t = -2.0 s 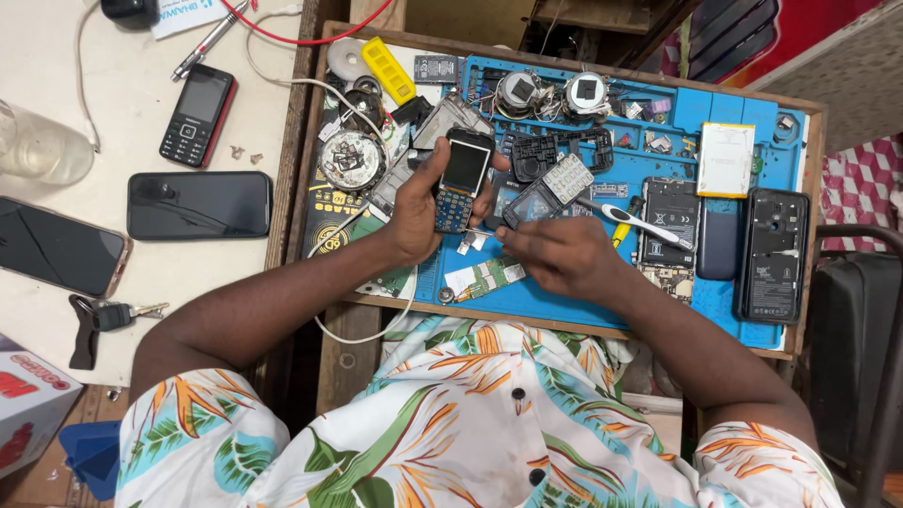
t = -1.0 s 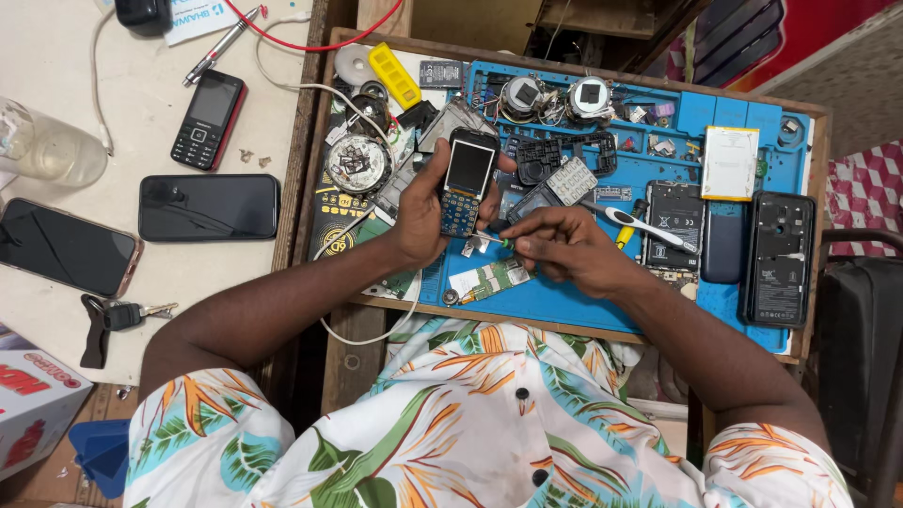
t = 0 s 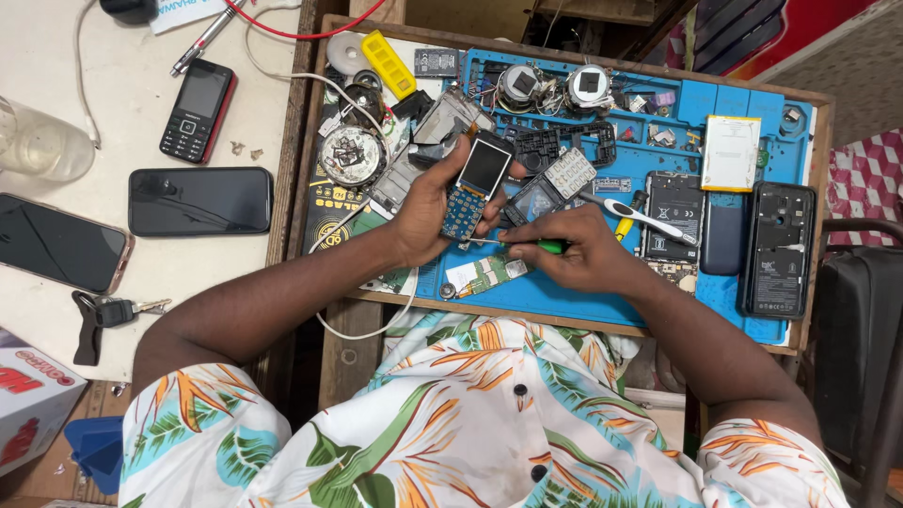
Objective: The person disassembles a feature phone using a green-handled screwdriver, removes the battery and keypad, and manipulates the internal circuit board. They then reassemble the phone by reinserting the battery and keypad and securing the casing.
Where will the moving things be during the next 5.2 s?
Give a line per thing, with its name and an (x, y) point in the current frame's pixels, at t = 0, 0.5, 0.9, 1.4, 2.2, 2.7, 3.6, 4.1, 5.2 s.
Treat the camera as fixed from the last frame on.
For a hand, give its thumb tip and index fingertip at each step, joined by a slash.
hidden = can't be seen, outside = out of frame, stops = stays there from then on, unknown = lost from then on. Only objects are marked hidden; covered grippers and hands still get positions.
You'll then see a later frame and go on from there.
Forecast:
green-handled screwdriver: (531, 244) (531, 239) (578, 209) (567, 200) (565, 192) (554, 199) (558, 201) (557, 196) (566, 204)
feature phone circuit board with screen: (474, 190) (470, 189) (491, 202) (519, 214) (520, 221) (521, 228) (516, 225) (517, 227) (521, 230)
black feature phone casing: (478, 181) (474, 179) (494, 196) (513, 211) (516, 217) stops
left hand: (458, 134)/(521, 174) (447, 133)/(516, 164) (479, 159)/(527, 171) (533, 253)/(537, 183) (532, 276)/(541, 189) (535, 292)/(545, 189) (537, 279)/(537, 186) (531, 276)/(541, 188) (520, 272)/(530, 198)
right hand: (517, 255)/(509, 241) (515, 249)/(506, 233) (535, 224)/(536, 203) (540, 232)/(544, 222) (541, 216)/(539, 216) (538, 221)/(532, 215) (530, 225)/(530, 211) (526, 230)/(536, 214) (544, 225)/(547, 217)

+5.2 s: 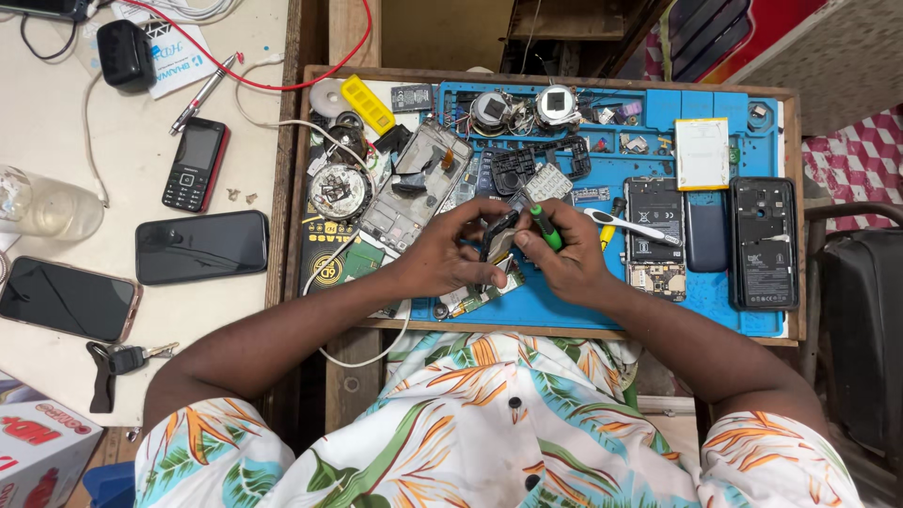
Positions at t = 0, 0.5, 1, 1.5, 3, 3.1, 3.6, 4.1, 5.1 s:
green-handled screwdriver: (539, 216) (534, 246) (534, 250) (543, 239) (512, 269) (510, 271) (528, 255) (505, 248) (504, 259)
feature phone circuit board with screen: (499, 244) (498, 256) (496, 258) (499, 252) (482, 236) (481, 235) (481, 242) (476, 232) (466, 222)
black feature phone casing: (494, 234) (493, 239) (494, 244) (494, 237) (475, 212) (475, 212) (473, 220) (466, 215) (451, 213)
left hand: (501, 283)/(506, 213) (491, 277)/(515, 224) (491, 283)/(516, 229) (498, 289)/(512, 218) (461, 214)/(499, 190) (461, 215)/(497, 193) (450, 253)/(497, 209) (472, 263)/(482, 203) (485, 262)/(451, 198)
right hand: (521, 237)/(523, 230) (522, 250)/(529, 243) (515, 256)/(525, 237) (521, 242)/(527, 229) (491, 286)/(488, 253) (492, 285)/(488, 256) (511, 272)/(504, 237) (506, 259)/(492, 235) (498, 267)/(487, 245)

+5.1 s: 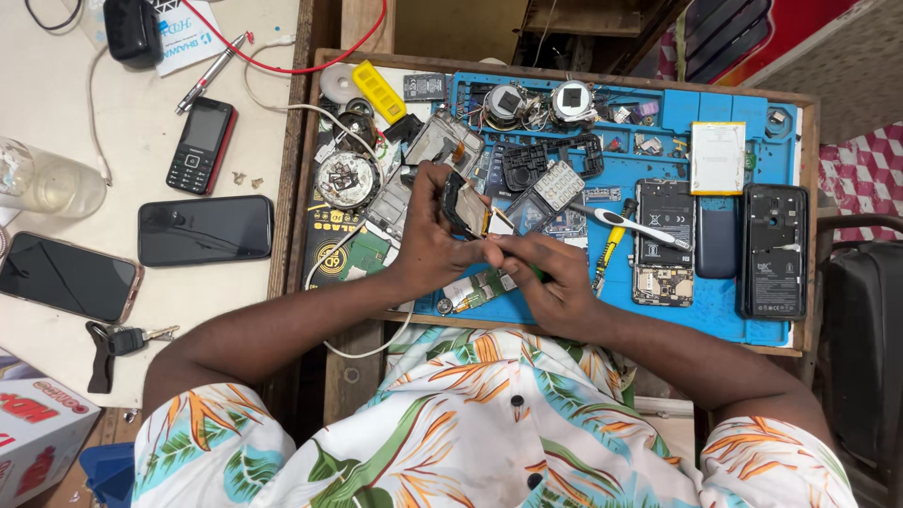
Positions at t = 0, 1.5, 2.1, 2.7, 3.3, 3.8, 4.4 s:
green-handled screwdriver: (514, 255) (564, 219) (562, 208) (588, 194) stops
feature phone circuit board with screen: (476, 216) (508, 236) (498, 237) (523, 223) (528, 214) (531, 218) (539, 211)
black feature phone casing: (460, 206) (476, 225) (470, 245) (473, 244) (474, 203) (465, 209) (465, 209)
left hand: (494, 258)/(460, 190) (502, 226)/(497, 201) (500, 216)/(504, 227) (493, 205)/(508, 217) (474, 184)/(486, 150) (509, 226)/(533, 188) (510, 263)/(529, 220)
right hand: (507, 264)/(497, 241) (535, 228)/(542, 190) (543, 226)/(538, 217) (563, 212)/(558, 206) (571, 209)/(564, 204) (565, 214)/(559, 208) (570, 207)/(563, 202)

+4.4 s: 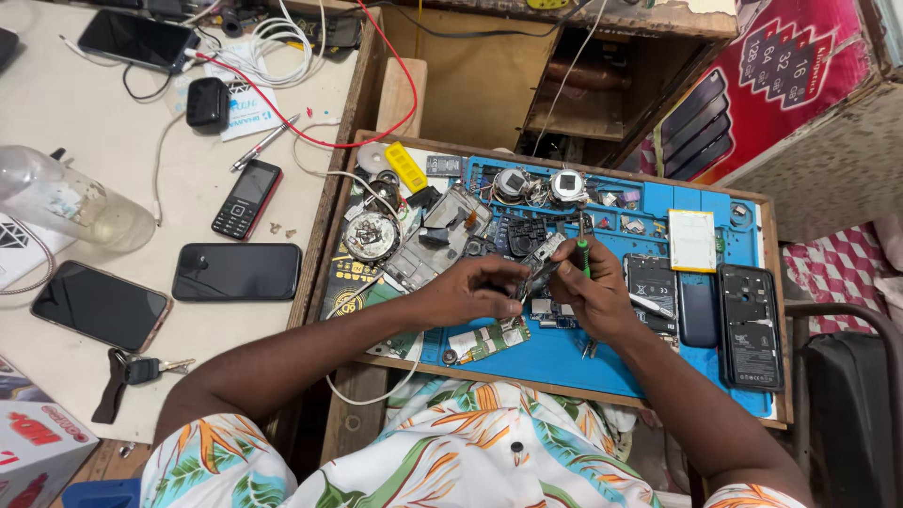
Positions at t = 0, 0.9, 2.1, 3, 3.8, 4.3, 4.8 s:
green-handled screwdriver: (583, 248) (569, 239) (560, 245) (553, 258) (550, 259) (554, 241) (554, 250)
feature phone circuit board with screen: (539, 267) (531, 271) (513, 287) (511, 297) (516, 303) (514, 294) (515, 302)
left hand: (514, 309)/(530, 276) (511, 298)/(518, 266) (513, 289)/(520, 240) (516, 296)/(502, 299) (518, 306)/(501, 308) (512, 285)/(495, 292) (517, 291)/(508, 294)
right hand: (566, 264)/(559, 259) (553, 263)/(545, 243) (533, 275)/(537, 244) (538, 269)/(545, 252) (537, 271)/(545, 253) (558, 254)/(553, 243) (541, 265)/(548, 249)

